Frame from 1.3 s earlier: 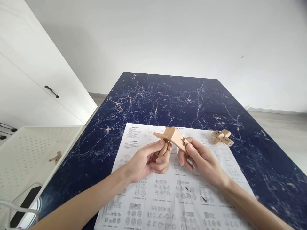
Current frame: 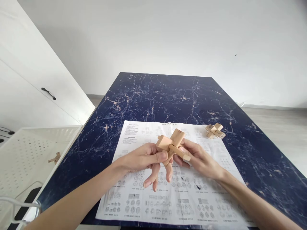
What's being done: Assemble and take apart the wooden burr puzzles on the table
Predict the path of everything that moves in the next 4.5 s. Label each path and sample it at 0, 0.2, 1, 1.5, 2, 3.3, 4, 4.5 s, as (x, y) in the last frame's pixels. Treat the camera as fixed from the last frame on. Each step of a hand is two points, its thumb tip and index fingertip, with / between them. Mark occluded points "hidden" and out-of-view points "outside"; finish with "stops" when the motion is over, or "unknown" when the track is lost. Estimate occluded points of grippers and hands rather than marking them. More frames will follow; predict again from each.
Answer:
brown flat-slat wooden cross puzzle: (172, 146) (172, 142) (243, 150) stops
left hand: (171, 155)/(173, 167) (169, 148)/(173, 164) (156, 151)/(152, 156) (127, 185)/(124, 180) (124, 180)/(121, 181) (119, 168)/(118, 176) (151, 129)/(150, 132) (152, 133)/(153, 137)
right hand: (178, 148)/(175, 158) (181, 149)/(177, 158) (254, 182)/(230, 174) (223, 194)/(215, 195) (230, 191)/(218, 190) (221, 180)/(213, 185) (206, 129)/(207, 119) (207, 128)/(206, 123)

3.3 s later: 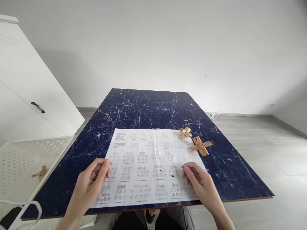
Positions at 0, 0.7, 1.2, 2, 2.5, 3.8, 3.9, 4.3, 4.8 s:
pale blocky wooden burr puzzle: (186, 133) (183, 133) (182, 134) (152, 146) (152, 145) (152, 145) (152, 145) (153, 146) (152, 148)
left hand: (111, 163)/(109, 172) (137, 135)/(137, 138) (139, 138)/(139, 142) (157, 155)/(155, 138) (155, 152)/(155, 135) (155, 150)/(155, 136) (155, 151)/(155, 136) (156, 151)/(156, 137) (155, 155)/(154, 136)
right hand: (185, 167)/(183, 173) (178, 133)/(178, 126) (179, 132)/(178, 128) (158, 145)/(157, 140) (158, 144)/(155, 140) (158, 148)/(158, 145) (158, 148)/(158, 146) (158, 148)/(158, 146) (158, 149)/(154, 148)

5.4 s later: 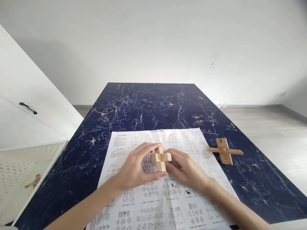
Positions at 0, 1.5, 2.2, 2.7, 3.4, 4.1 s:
left hand: (168, 176)/(164, 146) (166, 171)/(163, 144) (169, 181)/(166, 148) (170, 182)/(166, 150) (171, 181)/(169, 151) (166, 167)/(163, 146)
right hand: (166, 161)/(166, 167) (165, 163)/(164, 166) (166, 167)/(165, 175) (166, 168)/(165, 175) (164, 172)/(167, 180) (168, 157)/(164, 166)

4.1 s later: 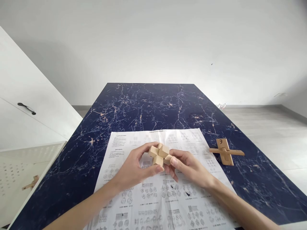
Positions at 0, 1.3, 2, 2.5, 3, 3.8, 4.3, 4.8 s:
left hand: (165, 169)/(163, 146) (164, 161)/(168, 143) (157, 152)/(164, 149) (161, 156)/(162, 146) (164, 160)/(165, 157) (162, 153)/(164, 160) (161, 151)/(159, 166) (161, 153)/(164, 165)
right hand: (168, 158)/(164, 167) (168, 160)/(173, 166) (166, 164)/(167, 162) (165, 164)/(172, 170) (166, 166)/(174, 172) (169, 162)/(169, 163) stops

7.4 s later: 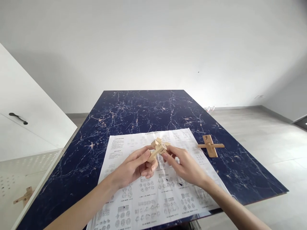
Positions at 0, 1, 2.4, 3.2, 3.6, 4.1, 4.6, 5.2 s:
brown flat-slat wooden cross puzzle: (210, 146) (210, 146) (210, 146) (202, 141) (149, 151) (145, 151) (148, 152) (148, 153)
pale blocky wooden burr puzzle: (157, 149) (156, 150) (110, 145) (104, 146) stops
left hand: (153, 150)/(162, 154) (158, 162)/(152, 150) (124, 144)/(116, 134) (151, 157)/(150, 151) (154, 169)/(153, 142) (153, 164)/(147, 142) (154, 168)/(149, 147) (153, 167)/(148, 142)
right hand: (164, 152)/(165, 160) (167, 149)/(165, 148) (206, 153)/(200, 148) (201, 142)/(198, 139) (151, 148)/(146, 147) (150, 148)/(148, 149) (155, 148)/(151, 151) (156, 150)/(152, 152)

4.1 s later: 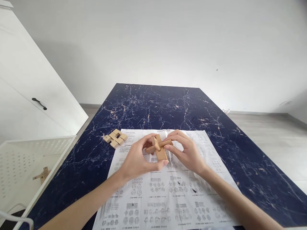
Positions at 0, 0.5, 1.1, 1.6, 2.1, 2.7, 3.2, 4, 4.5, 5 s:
brown flat-slat wooden cross puzzle: (159, 148) (161, 149) (161, 150) (161, 151) (159, 155) (159, 157) (160, 156) (161, 157) (163, 146) (162, 147)
flat slotted wooden puzzle piece: hidden hidden hidden hidden hidden hidden (158, 146) (154, 144) (141, 136) (137, 137)
left hand: (166, 162)/(161, 138) (167, 167)/(163, 144) (166, 166)/(162, 138) (164, 164)/(163, 137) (169, 173)/(167, 135) (165, 165)/(168, 138) (170, 174)/(165, 135) (160, 147)/(153, 126) (150, 139)/(140, 124) (146, 136)/(140, 125)
right hand: (165, 145)/(161, 146) (170, 146)/(164, 148) (170, 149)/(165, 150) (168, 151)/(163, 153) (167, 153)/(159, 154) (165, 155)/(174, 163) (169, 151)/(175, 160) (168, 153)/(172, 162) (173, 144)/(177, 156) (173, 144)/(177, 157)

